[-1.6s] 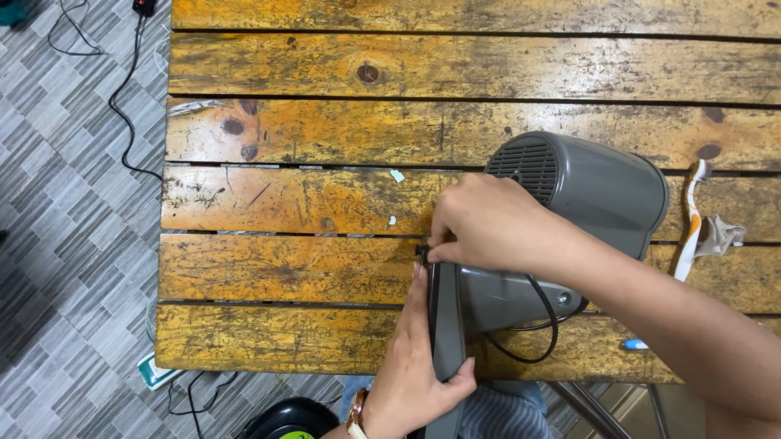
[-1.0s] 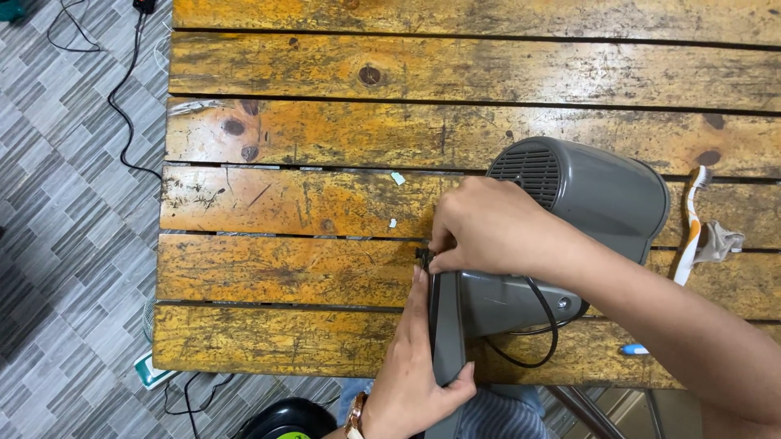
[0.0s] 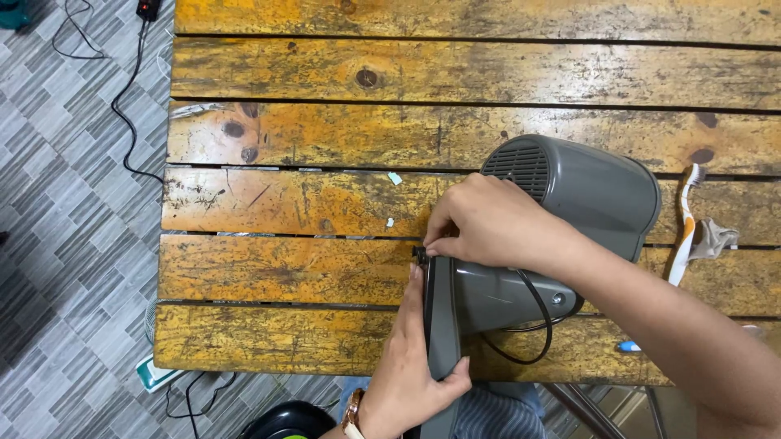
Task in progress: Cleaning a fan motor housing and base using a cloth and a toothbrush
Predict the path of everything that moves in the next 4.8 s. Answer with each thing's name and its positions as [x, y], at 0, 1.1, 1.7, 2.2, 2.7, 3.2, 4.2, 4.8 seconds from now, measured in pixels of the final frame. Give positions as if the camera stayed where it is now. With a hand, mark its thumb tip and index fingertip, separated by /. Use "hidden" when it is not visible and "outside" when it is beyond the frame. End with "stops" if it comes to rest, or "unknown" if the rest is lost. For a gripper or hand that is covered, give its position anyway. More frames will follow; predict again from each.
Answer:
right hand: [434, 248]/[430, 247] [432, 251]/[432, 250] [430, 245]/[431, 247] [433, 245]/[433, 245] [432, 235]/[431, 236] [421, 226]/[425, 235] [430, 249]/[427, 239] [430, 281]/[423, 265]

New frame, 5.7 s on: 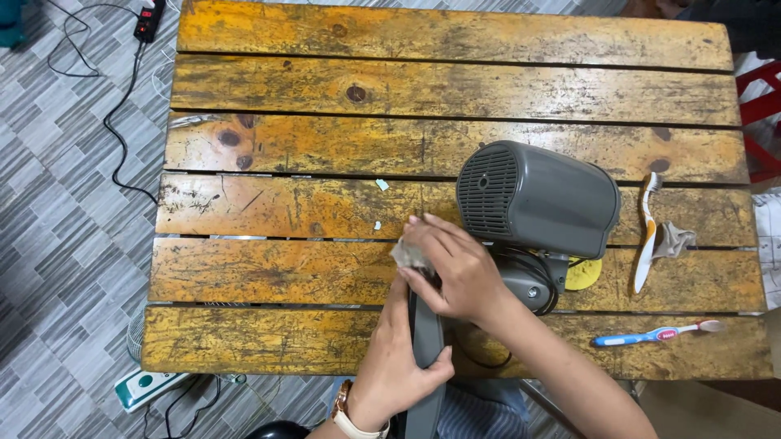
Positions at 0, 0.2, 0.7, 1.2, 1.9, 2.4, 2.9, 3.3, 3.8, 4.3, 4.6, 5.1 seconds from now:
grey-beige wiping cloth: [409, 254] [410, 274] [473, 335] stops
yellow sponge: [583, 273] [583, 273] [583, 273] [636, 302] [418, 243] [422, 242] [423, 216] [466, 235] [431, 241] [433, 239] [429, 239] [432, 250]
right hand: [402, 270]/[404, 237] [403, 289]/[406, 267] [570, 355]/[561, 316] [691, 315]/[672, 304] [430, 251]/[414, 244] [434, 266]/[415, 248] [435, 221]/[419, 215] [466, 215]/[454, 211] [417, 243]/[411, 229] [427, 240]/[418, 229] [423, 239]/[416, 227] [432, 247]/[420, 232]

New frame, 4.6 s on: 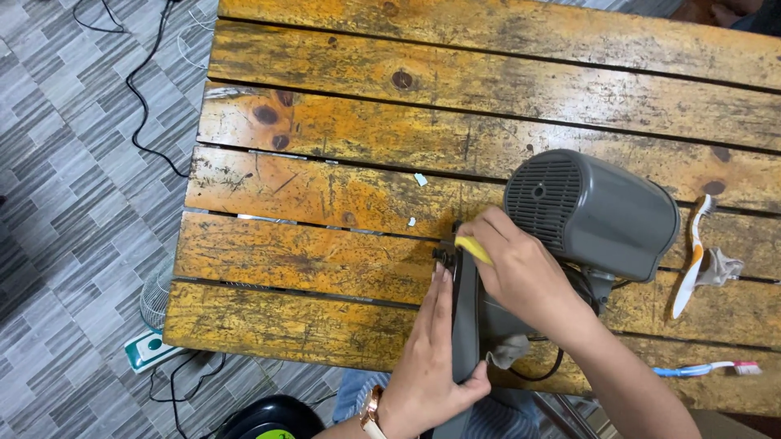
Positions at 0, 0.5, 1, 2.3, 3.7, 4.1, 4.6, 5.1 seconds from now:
yellow sponge: [473, 249] [476, 260] [472, 256] [488, 244] [495, 265] stops
right hand: [467, 248]/[460, 234] [476, 257]/[465, 240] [473, 257]/[463, 240] [460, 244]/[447, 246] [477, 247]/[463, 251] [477, 248]/[464, 253] stops

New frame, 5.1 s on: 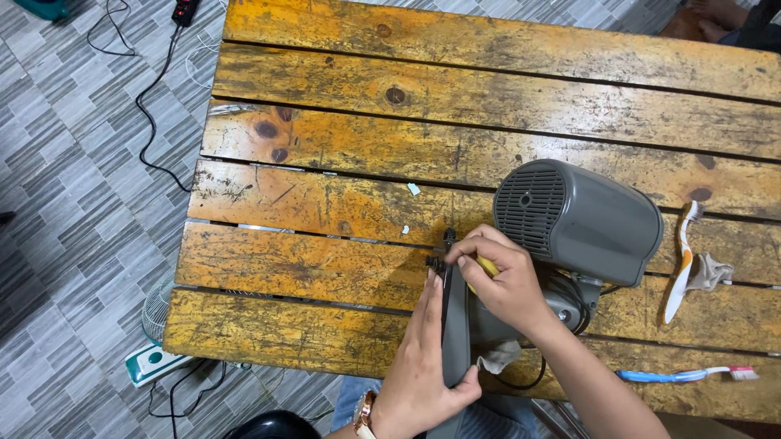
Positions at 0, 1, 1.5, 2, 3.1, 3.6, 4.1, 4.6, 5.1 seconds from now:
yellow sponge: [486, 266] [480, 256] [478, 256] [480, 258] [486, 274] [490, 270] [490, 267] [527, 329] [641, 333]
left hand: [479, 365]/[439, 279] [478, 365]/[437, 280] [476, 367]/[436, 281] [477, 368]/[437, 281] [477, 368]/[437, 279] [477, 367]/[437, 279] [476, 368]/[437, 281] [475, 370]/[436, 283] [486, 369]/[488, 336]
right hand: [461, 257]/[449, 260] [456, 249]/[435, 245] [449, 252]/[434, 243] [456, 254]/[435, 243] [458, 257]/[447, 253] [459, 254]/[448, 257] [464, 252]/[450, 256] [500, 311]/[490, 310] [622, 331]/[661, 291]

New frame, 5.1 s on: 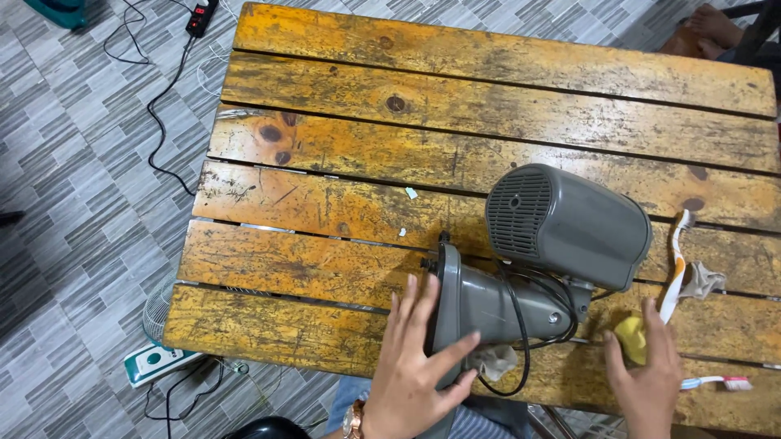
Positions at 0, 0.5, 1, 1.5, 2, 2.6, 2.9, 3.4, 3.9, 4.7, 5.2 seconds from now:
grey-beige wiping cloth: [491, 362] [502, 337] [514, 312] [434, 241] [439, 261] [436, 260] [434, 255] [442, 262] [429, 249] [491, 303] [487, 305]
left hand: [477, 368]/[479, 334] [473, 368]/[475, 348] [478, 378]/[417, 279] [467, 371]/[425, 282] [469, 377]/[430, 298] [470, 376]/[429, 297] [468, 377]/[426, 292] [470, 380]/[436, 299] [471, 378]/[430, 292] [363, 408]/[365, 411] [408, 421]/[413, 395]
right hand: [614, 337]/[652, 299] [476, 389]/[476, 364] [530, 335]/[548, 327] [426, 295]/[441, 249] [417, 307]/[434, 276] [411, 302]/[439, 263] [402, 304]/[433, 268] [409, 303]/[436, 287] [441, 262]/[445, 252] [526, 306]/[525, 294] [521, 308]/[514, 297]

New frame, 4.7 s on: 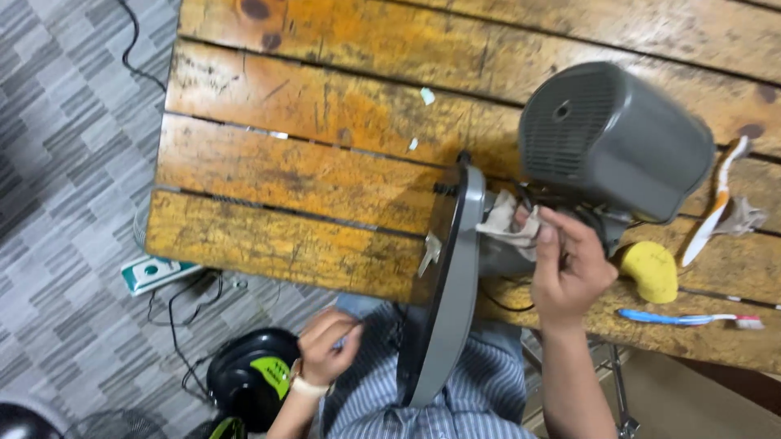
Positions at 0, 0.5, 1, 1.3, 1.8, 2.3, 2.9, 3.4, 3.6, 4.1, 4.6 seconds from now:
grey-beige wiping cloth: [510, 223] [507, 225] [504, 228] [518, 230] [470, 168] [482, 173] [476, 164] [475, 164] [479, 164] [471, 165] [465, 168]
black-handled scissors: hidden [397, 334] [353, 335] [374, 315] [381, 304] stops
left hand: [361, 324]/[362, 327] [404, 339]/[409, 315] [331, 325]/[336, 314] [362, 304]/[381, 285] [487, 313]/[452, 226] [486, 320]/[465, 239] stops
right hand: [551, 228]/[551, 215] [545, 229]/[538, 217] [546, 236]/[546, 222] [557, 237]/[556, 223] [482, 179]/[473, 172] [460, 205]/[472, 202] [467, 202]/[462, 187] [468, 191]/[462, 172] [472, 193]/[466, 183] [479, 184]/[466, 177] [470, 194]/[459, 176]

